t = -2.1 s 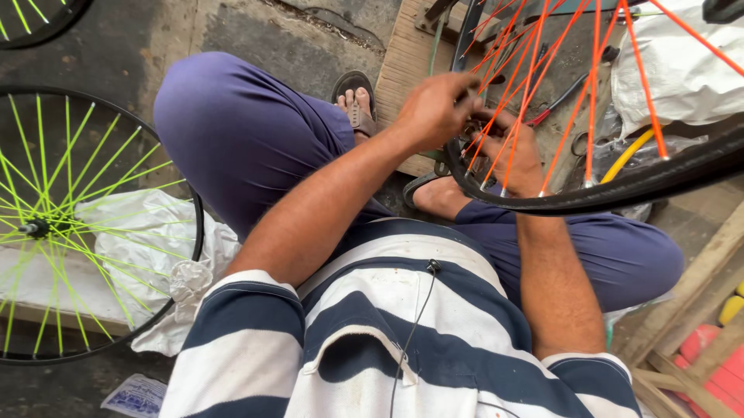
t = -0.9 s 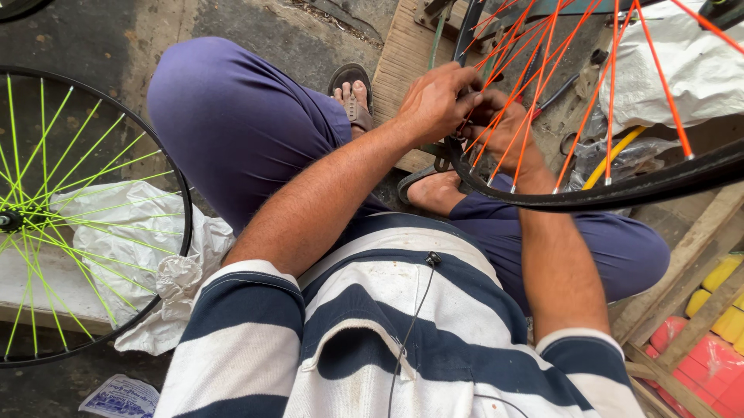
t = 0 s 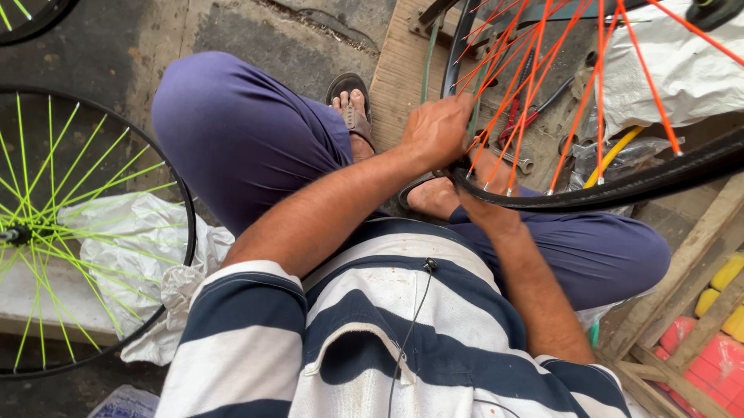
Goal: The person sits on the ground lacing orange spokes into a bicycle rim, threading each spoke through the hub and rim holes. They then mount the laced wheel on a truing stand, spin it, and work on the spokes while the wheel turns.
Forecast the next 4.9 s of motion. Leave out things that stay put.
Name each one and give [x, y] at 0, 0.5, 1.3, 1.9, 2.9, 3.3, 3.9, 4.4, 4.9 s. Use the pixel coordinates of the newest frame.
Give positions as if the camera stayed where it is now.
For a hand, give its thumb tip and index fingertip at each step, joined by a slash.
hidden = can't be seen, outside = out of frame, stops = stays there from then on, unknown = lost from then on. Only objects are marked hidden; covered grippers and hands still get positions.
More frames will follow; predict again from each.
black bicycle wheel with orange spokes: [587, 72] [604, 68] [586, 74] [573, 77] [566, 84] [563, 83] [562, 83] [564, 78] [557, 76]
small round metal spoke wrench: [470, 144] [502, 164] [482, 136] [461, 138] [472, 159] [457, 131] [461, 124] [457, 141] [449, 124]
left hand: [464, 129]/[464, 111] [497, 177]/[503, 169] [487, 106]/[472, 76] [488, 110]/[471, 78] [502, 119]/[482, 94] [484, 108]/[468, 79] [471, 106]/[471, 94] [457, 153]/[480, 137] [449, 127]/[447, 98]
right hand: [454, 165]/[466, 155] [500, 204]/[513, 194] [488, 143]/[493, 124] [469, 151]/[464, 126] [481, 166]/[471, 136] [447, 145]/[452, 117] [457, 139]/[462, 113] [481, 153]/[491, 138] [461, 123]/[457, 110]

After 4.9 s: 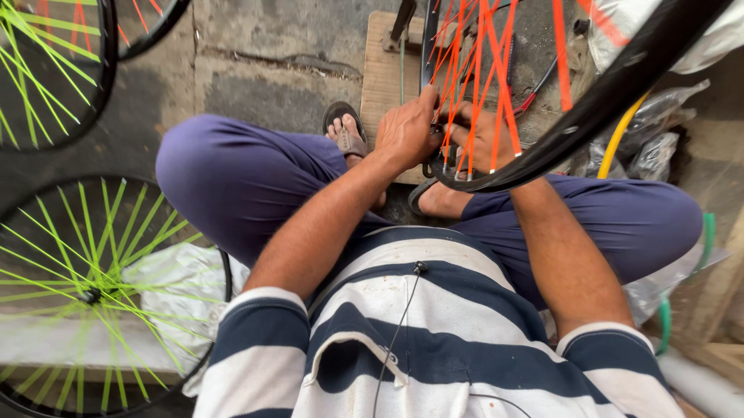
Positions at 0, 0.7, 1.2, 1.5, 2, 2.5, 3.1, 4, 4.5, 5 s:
black bicycle wheel with orange spokes: [535, 58] [544, 64] [534, 71] [535, 69] [535, 66] [535, 65] [549, 56] [537, 67] [542, 44] [543, 43]
small round metal spoke wrench: [437, 130] hidden hidden hidden hidden hidden [466, 130] [467, 127] [457, 130] [451, 117]
left hand: [440, 133]/[431, 106] [475, 192]/[486, 162] [444, 180]/[446, 162] [446, 179]/[447, 159] [445, 178]/[446, 158] [443, 179]/[445, 158] [484, 190]/[474, 164] [447, 182]/[451, 165] [474, 87]/[445, 36] [446, 86]/[446, 72]
right hand: [449, 127]/[442, 115] [487, 110]/[471, 119] [472, 128]/[472, 125] [467, 133]/[463, 133] [468, 131]/[463, 138] [470, 118]/[466, 125] [470, 115]/[464, 133] [473, 118]/[471, 127] [463, 130]/[460, 112] [452, 121]/[450, 106]

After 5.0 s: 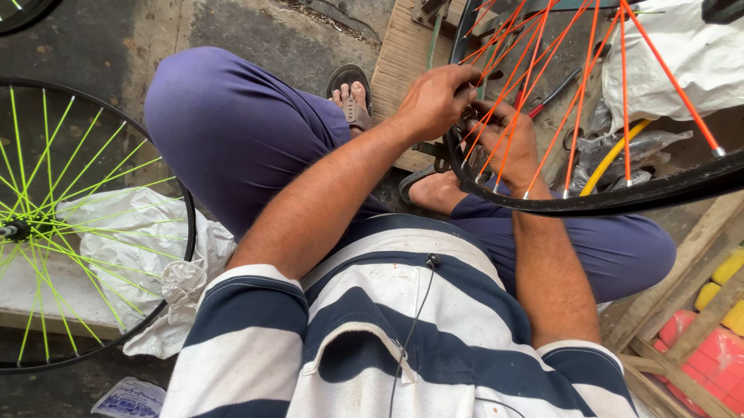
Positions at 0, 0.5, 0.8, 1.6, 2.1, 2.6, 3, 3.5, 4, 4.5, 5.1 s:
small round metal spoke wrench: [470, 120] [467, 124] [467, 129] [473, 139] [484, 158] [476, 163] [477, 154] [475, 147] [473, 140] [471, 133] [486, 154]
left hand: [477, 89]/[480, 73] [478, 101]/[480, 85] [482, 112]/[486, 97] [484, 151]/[473, 114] [482, 153]/[490, 136] [481, 149]/[487, 150] [484, 131]/[473, 128] [476, 112]/[478, 98] [477, 125]/[472, 113] [476, 141]/[468, 114] [489, 179]/[481, 158]
right hand: [470, 125]/[470, 108] [475, 128]/[475, 118] [473, 136]/[477, 132] [461, 180]/[464, 173] [480, 194]/[488, 185] [484, 196]/[492, 188] [488, 151]/[489, 137] [502, 131]/[506, 119] [472, 145]/[472, 125] [461, 169]/[473, 156] [477, 189]/[488, 184]

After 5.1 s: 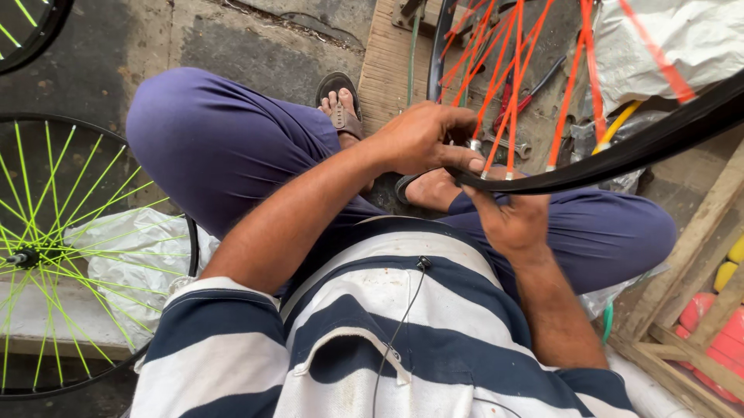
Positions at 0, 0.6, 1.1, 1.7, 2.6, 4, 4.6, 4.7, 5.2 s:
black bicycle wheel with orange spokes: [567, 64] [556, 69] [558, 70] [560, 66] [556, 68] [537, 79] [570, 82] [545, 82] [553, 89]
small round metal spoke wrench: [474, 146] [472, 149] [454, 143] [473, 135] [454, 125] [435, 105] hidden hidden hidden
left hand: [478, 172]/[470, 151] [470, 156]/[482, 141] [468, 126]/[454, 123] [470, 110]/[460, 111] [455, 100]/[455, 88] [437, 111]/[437, 81] [492, 199]/[492, 173] [436, 182]/[448, 158] [447, 185]/[457, 167]
right hand: [467, 183]/[477, 176] [467, 183]/[478, 176] [465, 152]/[469, 129] [482, 147]/[487, 131] [454, 127]/[464, 112] [443, 117]/[440, 103] [470, 90]/[473, 81] [478, 102]/[480, 84] [475, 105]/[479, 85]

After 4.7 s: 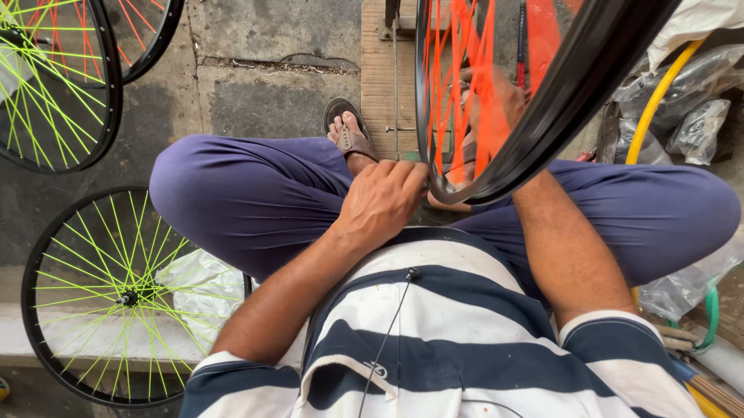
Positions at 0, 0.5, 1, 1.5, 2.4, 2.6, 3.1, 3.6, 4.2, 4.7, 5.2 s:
black bicycle wheel with orange spokes: [517, 64] [525, 70] [523, 53] [539, 50] [526, 58] [530, 51] [537, 45] [545, 42] [545, 42] [517, 71] [523, 77]
small round metal spoke wrench: hidden hidden [455, 144] [453, 142] [451, 161] [451, 144] [453, 145] [455, 114] [440, 135] [447, 141] [454, 148]
left hand: [423, 192]/[428, 168] [434, 194]/[437, 176] [459, 93]/[429, 46] [462, 104]/[441, 55] [468, 120]/[449, 68] [463, 115]/[442, 64] [444, 75]/[439, 55] [443, 93]/[439, 72] [448, 120]/[451, 100] [462, 127]/[451, 107] [470, 157]/[446, 130]
right hand: [474, 93]/[470, 75] [469, 99]/[468, 76] [459, 132]/[454, 114] [451, 135]/[450, 119] [461, 168]/[436, 138] [450, 157]/[443, 115] [454, 147]/[443, 131] [463, 119]/[460, 102] [447, 140]/[445, 121] [447, 175]/[442, 167] [451, 244]/[449, 229]

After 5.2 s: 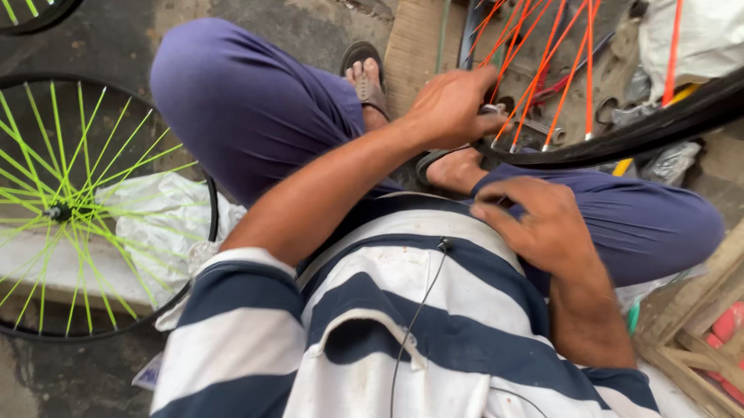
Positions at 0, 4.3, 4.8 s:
black bicycle wheel with orange spokes: [593, 52] outside outside
left hand: [509, 126]/[490, 92] [457, 109]/[447, 99] [500, 103]/[495, 91]

